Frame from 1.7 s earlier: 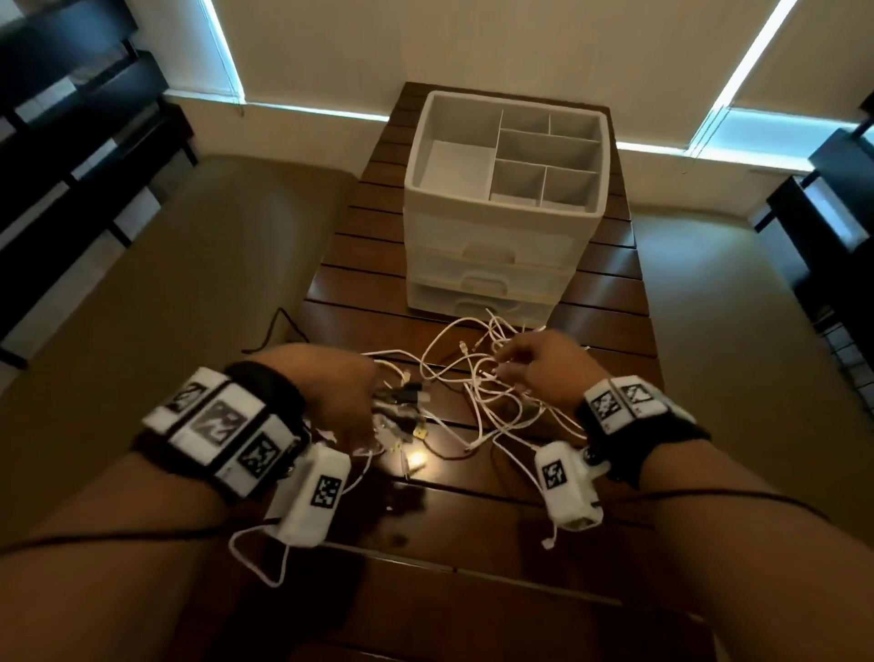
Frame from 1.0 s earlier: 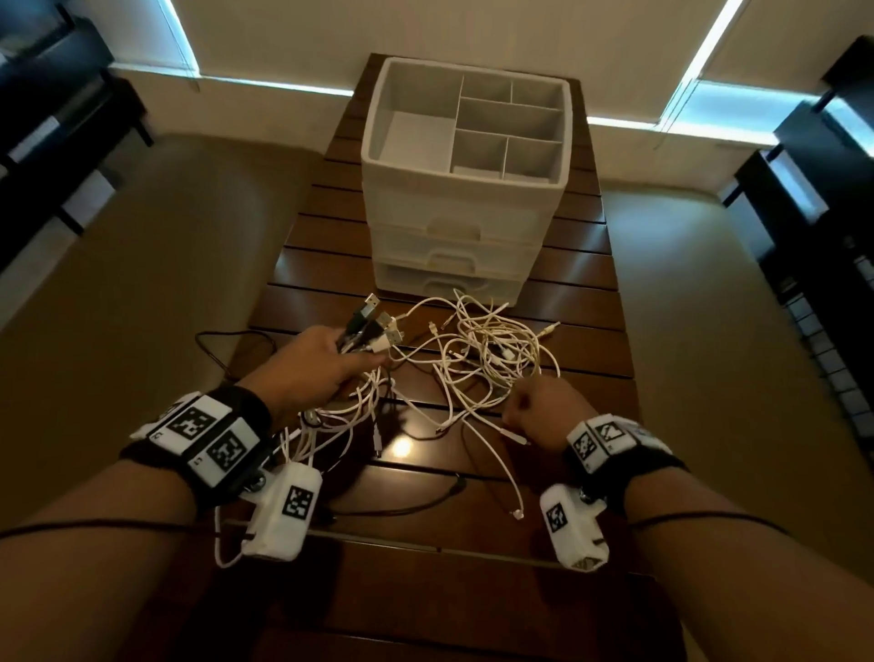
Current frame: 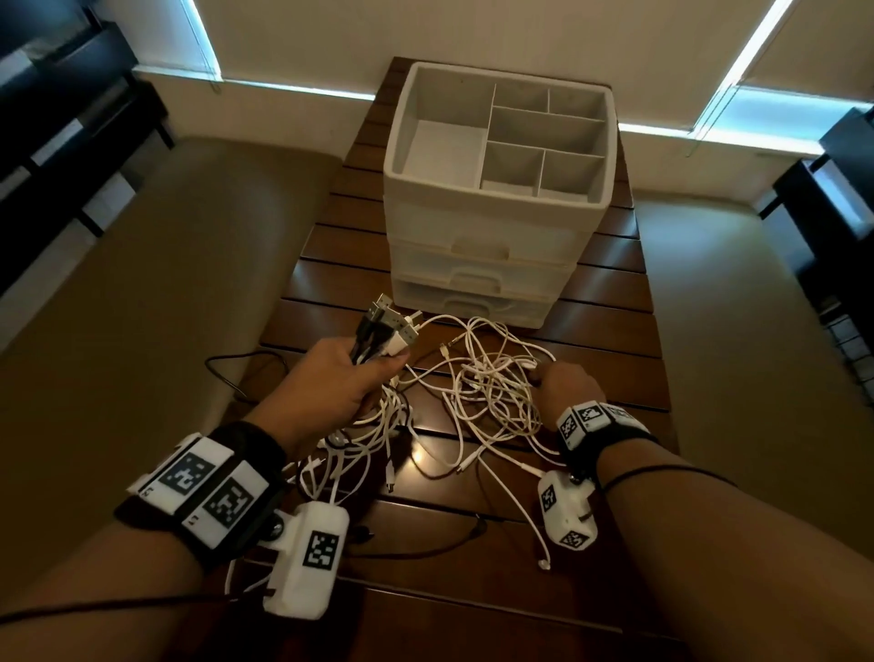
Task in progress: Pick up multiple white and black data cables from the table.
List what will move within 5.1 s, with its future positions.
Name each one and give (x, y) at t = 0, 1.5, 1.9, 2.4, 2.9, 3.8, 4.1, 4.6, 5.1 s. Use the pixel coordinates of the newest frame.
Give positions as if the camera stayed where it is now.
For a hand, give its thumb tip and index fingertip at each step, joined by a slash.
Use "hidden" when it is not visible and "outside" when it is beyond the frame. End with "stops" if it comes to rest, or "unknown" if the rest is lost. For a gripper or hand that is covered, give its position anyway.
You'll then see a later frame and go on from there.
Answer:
bunch of black and white data cables: (369, 389) (490, 360) (471, 351) (444, 325) (435, 307) (404, 278) (381, 286) (404, 281) (433, 286)
tangle of white data cables: (489, 382) (490, 425) (489, 411) (477, 409) (477, 395) (480, 383) (490, 380) (469, 394) (472, 408)
left hand: (404, 351)/(380, 382) (533, 393)/(519, 383) (533, 396)/(496, 384) (476, 345)/(470, 338) (477, 312)/(478, 327) (432, 266)/(438, 283) (402, 270)/(411, 292) (432, 254)/(431, 288) (471, 271)/(451, 309)
right hand: (529, 383)/(532, 381) (511, 392)/(504, 392) (521, 373)/(508, 379) (480, 360)/(481, 338) (489, 318)/(504, 338) (509, 367)/(503, 339) (535, 356)/(524, 341) (484, 356)/(490, 373) (479, 374)/(486, 376)

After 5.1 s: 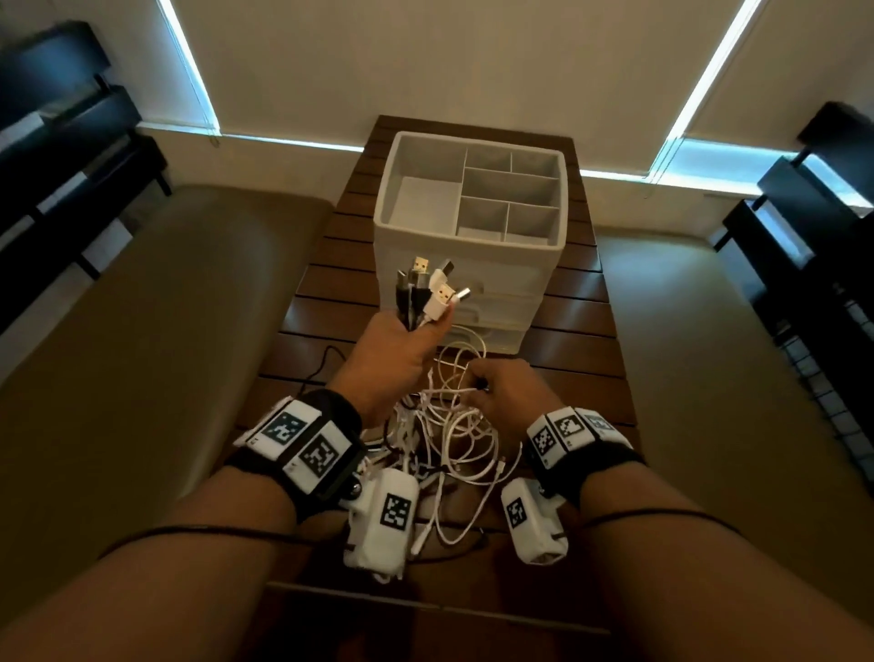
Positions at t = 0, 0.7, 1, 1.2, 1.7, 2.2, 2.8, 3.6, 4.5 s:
bunch of black and white data cables: (418, 317) (342, 279) (440, 340) (449, 346) (422, 350) (415, 347) (379, 334) (413, 356) (397, 352)
tangle of white data cables: (455, 423) (454, 414) (449, 418) (454, 425) (455, 411) (440, 410) (438, 394) (448, 401) (446, 402)
left hand: (449, 304)/(433, 336) (386, 266)/(383, 301) (475, 358)/(455, 365) (481, 373)/(459, 377) (433, 371)/(428, 390) (429, 370)/(426, 387) (395, 345)/(394, 358) (456, 366)/(439, 381) (425, 360)/(425, 376)
right hand: (461, 394)/(466, 395) (484, 389)/(481, 384) (468, 361)/(469, 352) (469, 366)/(464, 353) (480, 370)/(485, 377) (444, 387)/(459, 367) (464, 385)/(485, 373) (470, 356)/(468, 365) (485, 372)/(490, 360)

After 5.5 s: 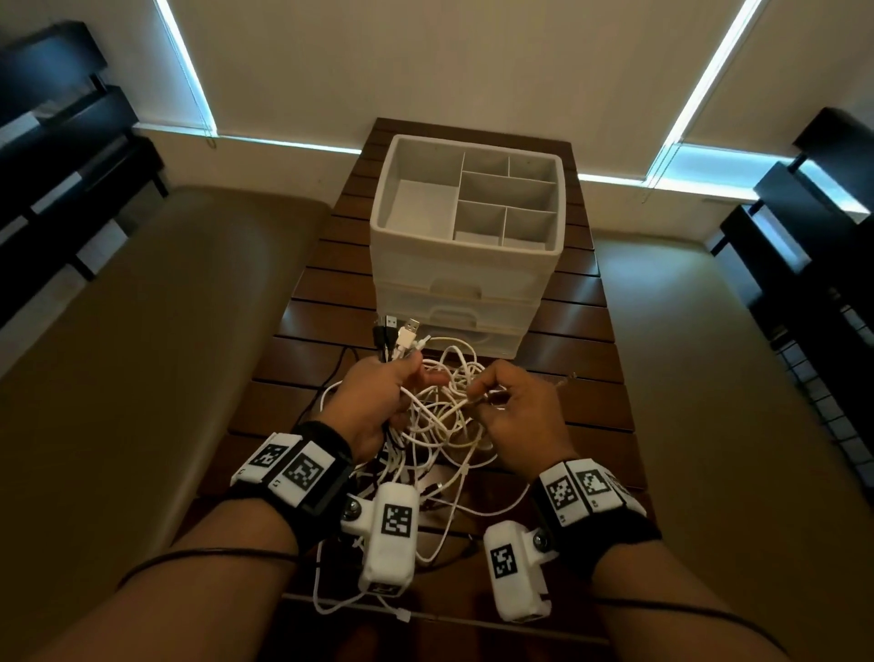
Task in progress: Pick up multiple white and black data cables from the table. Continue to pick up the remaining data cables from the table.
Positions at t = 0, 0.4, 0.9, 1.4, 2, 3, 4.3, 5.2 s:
bunch of black and white data cables: (395, 358) (393, 355) (382, 358) (384, 358) (422, 364) (395, 357) (402, 379) (404, 369)
tangle of white data cables: (445, 407) (450, 403) (457, 399) (459, 403) (450, 428) (455, 403) (448, 425) (449, 421)
left hand: (418, 352)/(424, 375) (420, 346)/(426, 371) (406, 356)/(412, 370) (408, 359)/(413, 369) (442, 403)/(431, 407) (431, 359)/(440, 376) (433, 397)/(432, 402) (435, 381)/(419, 400)
right hand: (472, 403)/(470, 396) (467, 385)/(479, 355) (499, 393)/(498, 378) (490, 383)/(489, 386) (458, 391)/(465, 395) (529, 422)/(529, 407) (466, 382)/(486, 371) (462, 384)/(475, 402)

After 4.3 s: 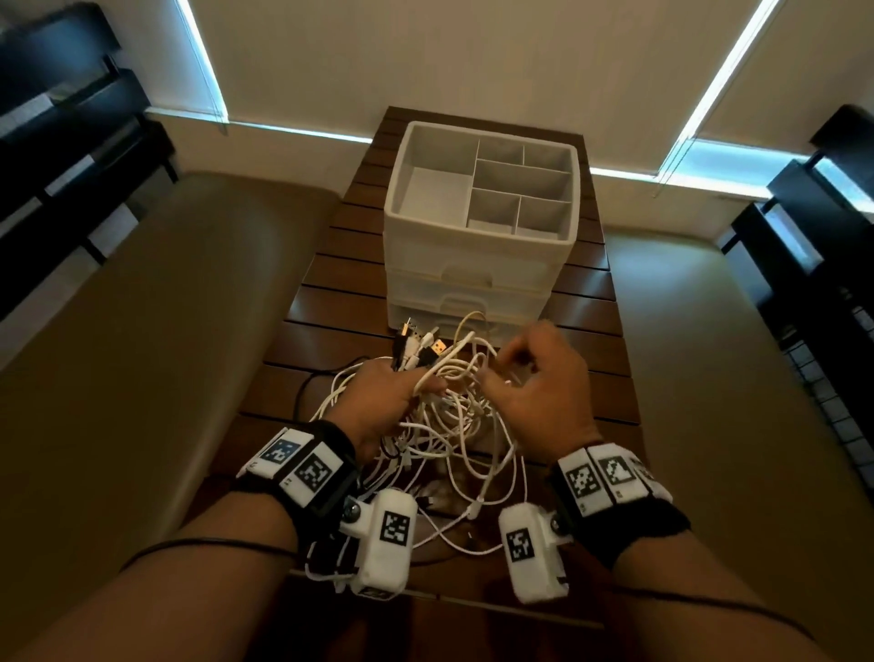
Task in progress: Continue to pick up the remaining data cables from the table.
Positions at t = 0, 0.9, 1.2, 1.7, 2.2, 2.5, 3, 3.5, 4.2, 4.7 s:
bunch of black and white data cables: (412, 363) (415, 354) (421, 352) (411, 359) (401, 360) (406, 359) (410, 364) (403, 346) (380, 349) (360, 330)
tangle of white data cables: (457, 410) (459, 406) (457, 411) (456, 417) (448, 412) (457, 413) (455, 424) (442, 432) (456, 425) (482, 426)
left hand: (443, 381)/(442, 387) (446, 366)/(429, 384) (444, 376)/(431, 392) (443, 391)/(435, 392) (434, 379)/(438, 390) (437, 382)/(438, 394) (442, 394)/(430, 395) (431, 352)/(437, 372) (404, 327)/(402, 375) (395, 329)/(373, 349)
right hand: (477, 367)/(497, 356) (472, 370)/(484, 388) (488, 385)/(497, 388) (487, 365)/(489, 380) (477, 384)/(485, 395) (480, 391)/(495, 399) (504, 406)/(503, 400) (439, 405)/(448, 409) (479, 384)/(482, 383) (507, 380)/(523, 395)

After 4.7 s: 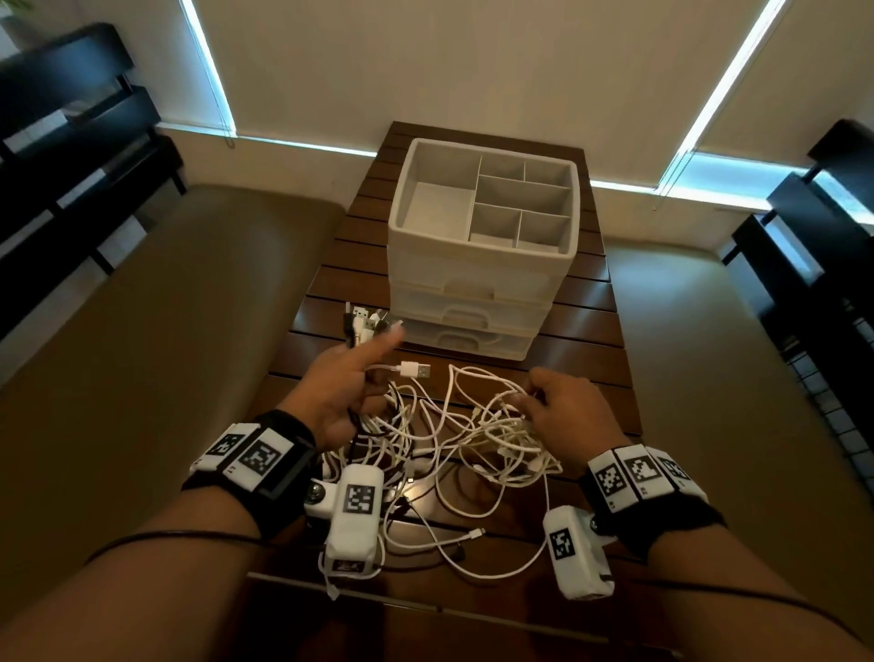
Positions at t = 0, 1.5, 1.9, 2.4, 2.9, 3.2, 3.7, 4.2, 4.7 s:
bunch of black and white data cables: (365, 341) (394, 344) (453, 369) (437, 366) (444, 380) (433, 376) (414, 366) (417, 370) (425, 361)
tangle of white data cables: (485, 437) (460, 430) (469, 445) (467, 443) (471, 454) (469, 459) (470, 425) (459, 433) (453, 442)
left hand: (399, 340)/(378, 360) (414, 365)/(404, 364) (469, 399)/(460, 404) (458, 390)/(444, 397) (466, 412)/(463, 408) (448, 393)/(452, 414) (441, 381)/(421, 397) (441, 389)/(422, 403) (448, 386)/(438, 406)
right hand: (509, 391)/(525, 406) (490, 410)/(484, 408) (493, 405)/(483, 405) (491, 399)/(488, 391) (484, 390)/(487, 374) (474, 401)/(475, 399) (515, 385)/(512, 376) (445, 390)/(442, 388) (457, 391)/(462, 388)

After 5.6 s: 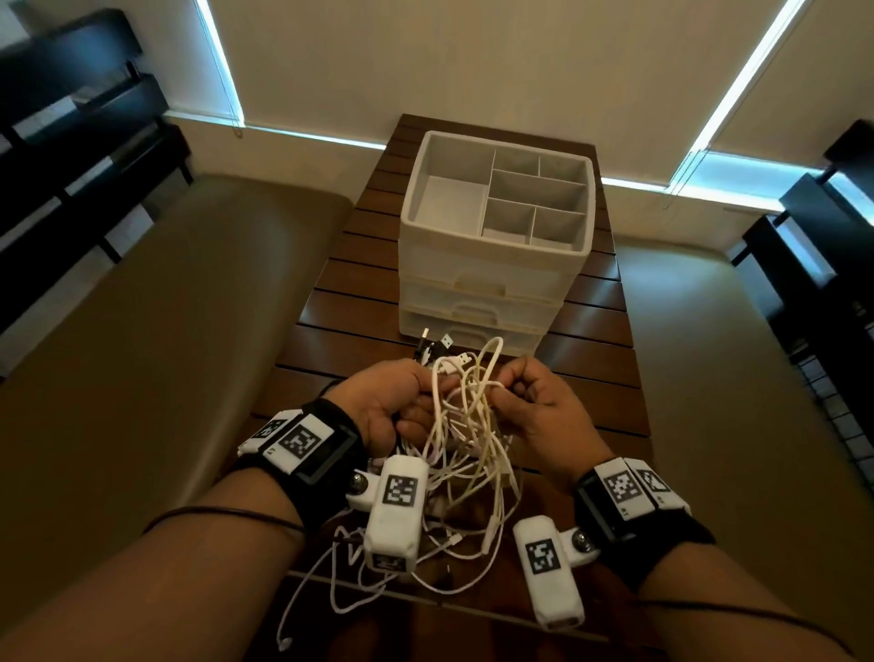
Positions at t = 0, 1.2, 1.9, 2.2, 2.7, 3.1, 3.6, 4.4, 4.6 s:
bunch of black and white data cables: (436, 362) (411, 360) (395, 359) (388, 357) (370, 351) (393, 363) (402, 356) (375, 341) (358, 330)
tangle of white data cables: (467, 437) (470, 424) (446, 427) (444, 423) (442, 429) (446, 441) (438, 447) (449, 435) (444, 431)
left hand: (453, 383)/(449, 393) (445, 377)/(442, 393) (427, 370)/(424, 384) (420, 365)/(417, 380) (404, 369)/(403, 376) (431, 385)/(416, 386) (435, 371)/(432, 380) (399, 341)/(401, 361) (392, 322)/(394, 346)
right hand: (491, 392)/(498, 392) (517, 371)/(513, 383) (505, 390)/(499, 397) (561, 371)/(548, 382) (558, 372)/(551, 393) (536, 361)/(534, 386) (466, 453)/(455, 427) (506, 385)/(501, 390) (532, 399)/(527, 395)

